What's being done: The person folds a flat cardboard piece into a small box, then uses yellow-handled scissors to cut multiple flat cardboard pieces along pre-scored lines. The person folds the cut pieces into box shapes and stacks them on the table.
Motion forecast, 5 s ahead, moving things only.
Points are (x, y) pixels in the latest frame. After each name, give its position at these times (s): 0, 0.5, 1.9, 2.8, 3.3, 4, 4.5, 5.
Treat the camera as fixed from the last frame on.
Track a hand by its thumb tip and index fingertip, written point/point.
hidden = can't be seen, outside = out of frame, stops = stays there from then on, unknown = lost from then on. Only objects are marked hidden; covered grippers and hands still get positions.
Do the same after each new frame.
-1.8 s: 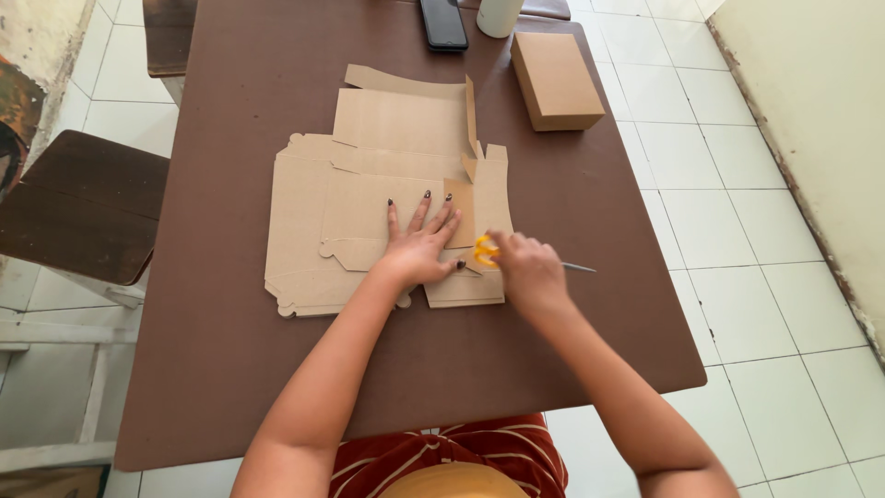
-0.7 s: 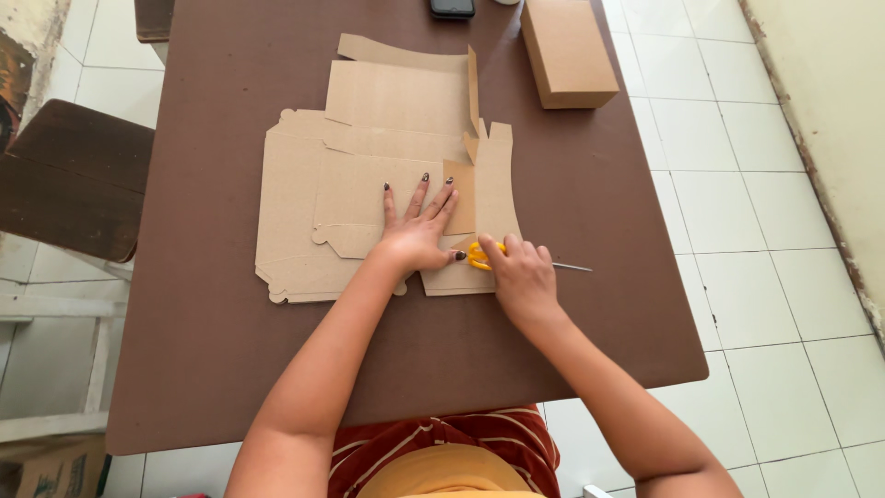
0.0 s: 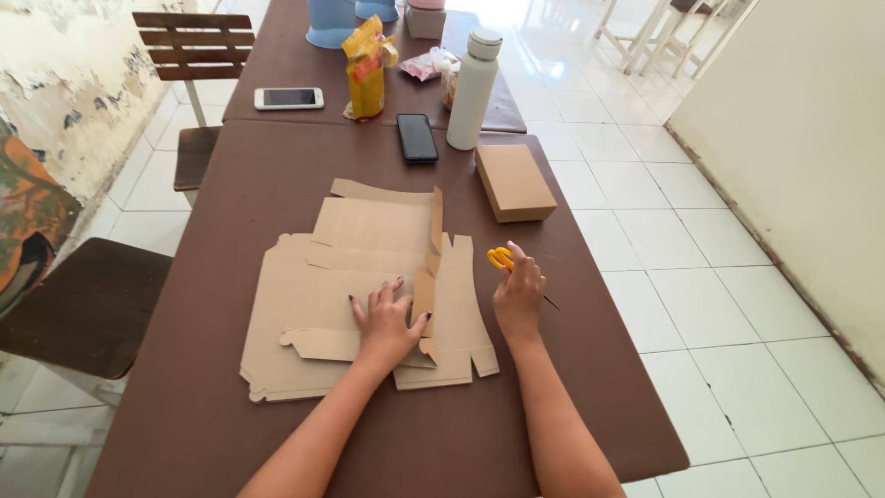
yellow-handled scissors: (521, 277) (569, 273) (526, 279) (485, 296) (462, 294) (483, 275) (480, 258) (479, 259)
die-cut cardboard box blank: (371, 274) (404, 290) (405, 364) (418, 371) stops
left hand: (422, 320)/(410, 302) (315, 329)/(335, 318) (318, 296)/(303, 286) (446, 301)/(432, 260) (442, 307)/(439, 274) (443, 298)/(431, 263) stops
right hand: (505, 271)/(511, 245) (560, 262)/(576, 241) (499, 275)/(537, 247) (474, 296)/(463, 257) (444, 292)/(441, 250) (465, 270)/(474, 246) (459, 256)/(455, 234) (463, 260)/(452, 238)

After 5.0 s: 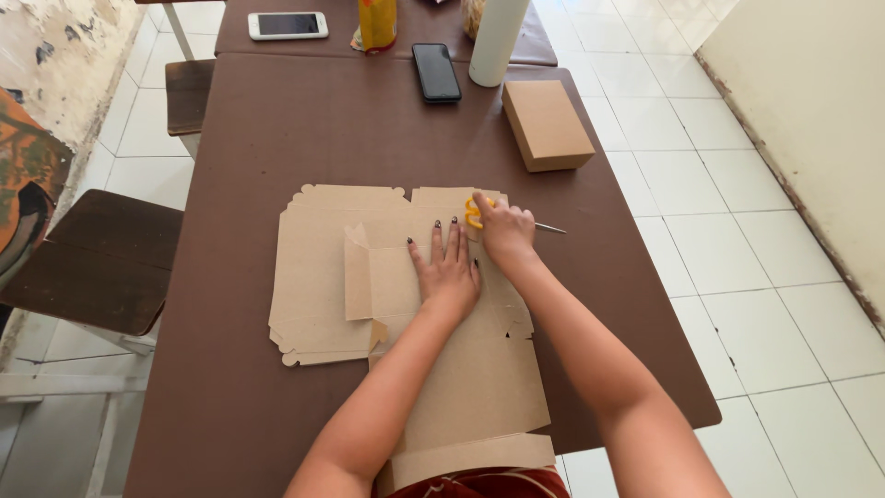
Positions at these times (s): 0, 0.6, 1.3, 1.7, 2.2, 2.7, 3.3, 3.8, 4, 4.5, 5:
yellow-handled scissors: (509, 220) (512, 238) (558, 257) (539, 274) (528, 272) (506, 281) (518, 256) (514, 246) (508, 220) (509, 228) (518, 251)
die-cut cardboard box blank: (448, 342) (450, 343) (454, 341) (462, 327) (442, 307) (444, 299) stops
left hand: (472, 264)/(461, 228) (472, 264)/(457, 226) (468, 272)/(481, 225) (474, 250)/(479, 209) (471, 237)/(463, 212) (456, 233)/(459, 205) stops
right hand: (491, 221)/(480, 197) (487, 237)/(482, 217) (531, 240)/(544, 226) (505, 274)/(526, 263) (496, 259)/(515, 250) (471, 287)/(480, 258) (494, 255)/(484, 236) (498, 250)/(485, 228) (490, 219)/(478, 198) (492, 229)/(479, 208) (497, 255)/(485, 234)

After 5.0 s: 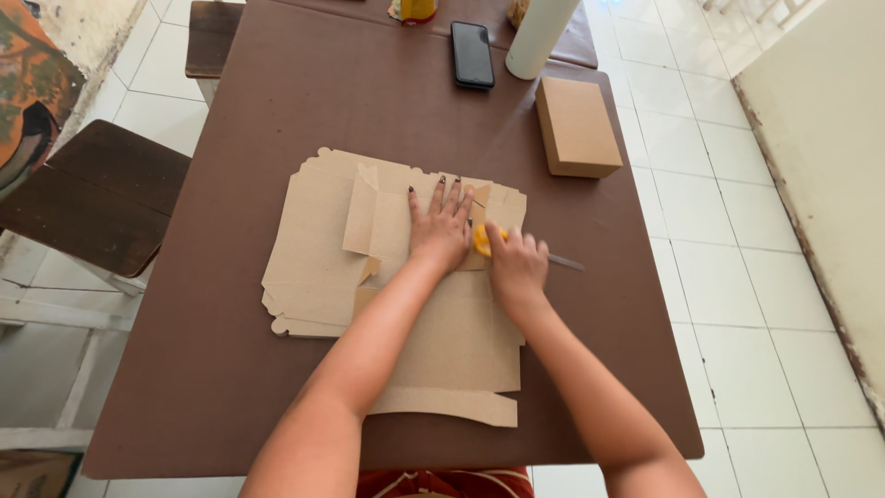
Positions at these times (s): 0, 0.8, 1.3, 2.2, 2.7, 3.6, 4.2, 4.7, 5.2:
yellow-handled scissors: (521, 250) (521, 275) (543, 284) (514, 289) (523, 273) (524, 258) (522, 265) (539, 266) (541, 277)
die-cut cardboard box blank: (436, 288) (428, 285) (439, 278) (427, 240) (422, 235) (424, 228) (425, 228) (423, 238) (430, 206)
left hand: (465, 225)/(468, 190) (462, 221)/(465, 202) (492, 228)/(502, 207) (467, 253)/(465, 219) (469, 251)/(475, 217) (468, 248)/(473, 214) (466, 249)/(471, 215) (447, 329)/(461, 270) (486, 260)/(470, 218)
right hand: (499, 252)/(491, 227) (484, 282)/(519, 229) (505, 273)/(514, 272) (487, 281)/(497, 244) (504, 266)/(496, 237) (504, 255)/(494, 228) (502, 267)/(492, 237) (495, 258)/(526, 230) (519, 262)/(535, 246)

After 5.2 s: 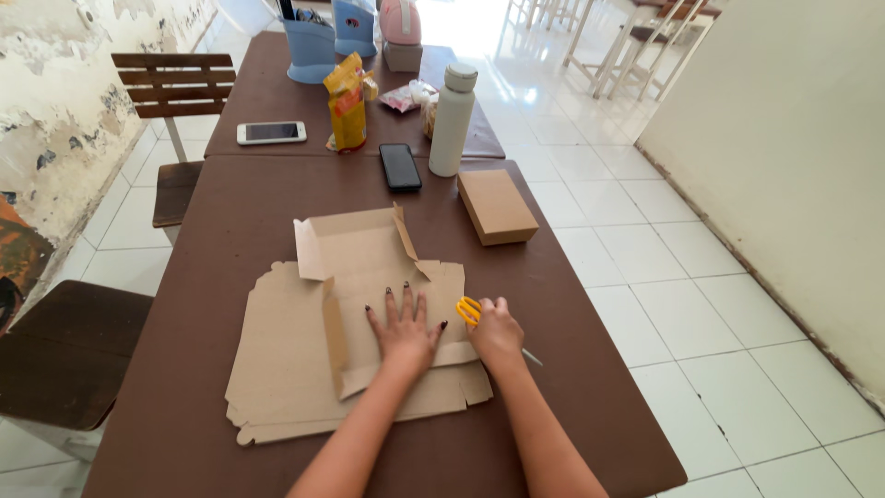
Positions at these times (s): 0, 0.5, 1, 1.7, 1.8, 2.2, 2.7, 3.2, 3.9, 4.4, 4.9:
yellow-handled scissors: (494, 331) (493, 332) (463, 356) (496, 319) (492, 320) (477, 311) (480, 319) (478, 318) (481, 330) (473, 302) (468, 277)
left hand: (440, 325)/(420, 291) (447, 335)/(447, 301) (421, 324)/(426, 287) (428, 300)/(423, 272) (429, 299)/(422, 272) (423, 299)/(419, 271) stops
right hand: (471, 321)/(482, 304) (467, 322)/(481, 312) (443, 354)/(430, 322) (464, 321)/(477, 285) (468, 319)/(473, 295) (457, 308)/(447, 294) (462, 320)/(451, 303) (462, 322)/(448, 301) (458, 332)/(449, 314) (453, 303)/(443, 287) (448, 277)/(441, 260)

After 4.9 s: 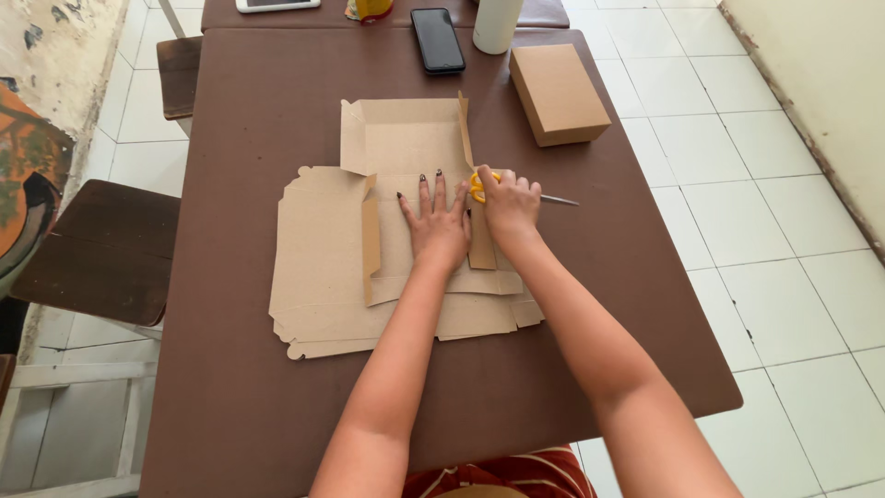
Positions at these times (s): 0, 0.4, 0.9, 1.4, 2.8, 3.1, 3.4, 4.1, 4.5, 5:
yellow-handled scissors: (517, 192) (537, 269) (551, 344) (526, 353) (543, 295) (573, 267) (582, 278) (602, 293) stops
die-cut cardboard box blank: (416, 190) (416, 193) (414, 198) (413, 200) (413, 191) (412, 202) (407, 207) (415, 211) (413, 69) (429, 186)
left hand: (464, 214)/(463, 181) (465, 224)/(467, 192) (481, 281)/(478, 238) (482, 279)/(476, 235) (480, 280)/(478, 231) (476, 277)/(470, 229) (464, 275)/(455, 231) (508, 308)/(477, 282) (552, 248)/(514, 212) (524, 247)/(509, 228)
right hand: (493, 191)/(486, 171) (513, 269)/(500, 247) (506, 325)/(533, 277) (487, 351)/(487, 291) (523, 291)/(512, 272) (551, 248)/(568, 226) (550, 247)/(569, 232) (503, 227)/(499, 214) (563, 174)/(562, 153) (549, 207)/(550, 206)

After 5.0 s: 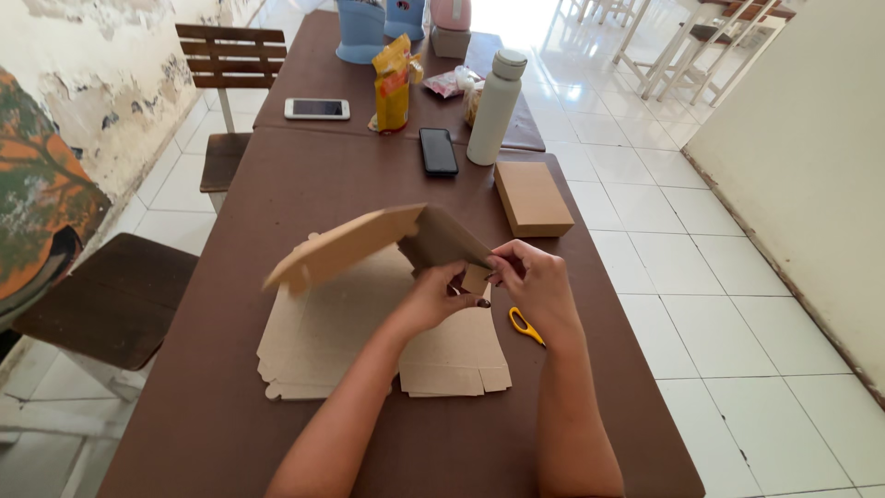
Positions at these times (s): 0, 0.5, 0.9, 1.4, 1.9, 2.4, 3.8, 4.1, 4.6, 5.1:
die-cut cardboard box blank: (401, 238) (395, 261) (388, 254) (380, 261) (377, 249) (373, 247) (431, 286) (430, 254) (440, 265) (441, 251)
left hand: (480, 299)/(469, 283) (471, 285)/(475, 272) (466, 280)/(473, 266) (456, 277)/(459, 265) (453, 273)/(453, 258) (447, 298)/(436, 288) (450, 265)/(446, 252) (450, 265)/(447, 252) (449, 266)/(447, 250) (447, 259)/(445, 251)
right hand: (490, 257)/(492, 257) (486, 269)/(488, 264) (474, 267)/(480, 263) (474, 274)/(480, 270) (468, 283)/(462, 266) (483, 252)/(479, 223) (494, 313)/(488, 304) (478, 279)/(482, 269) (475, 268)/(485, 266) (473, 262)/(488, 255)

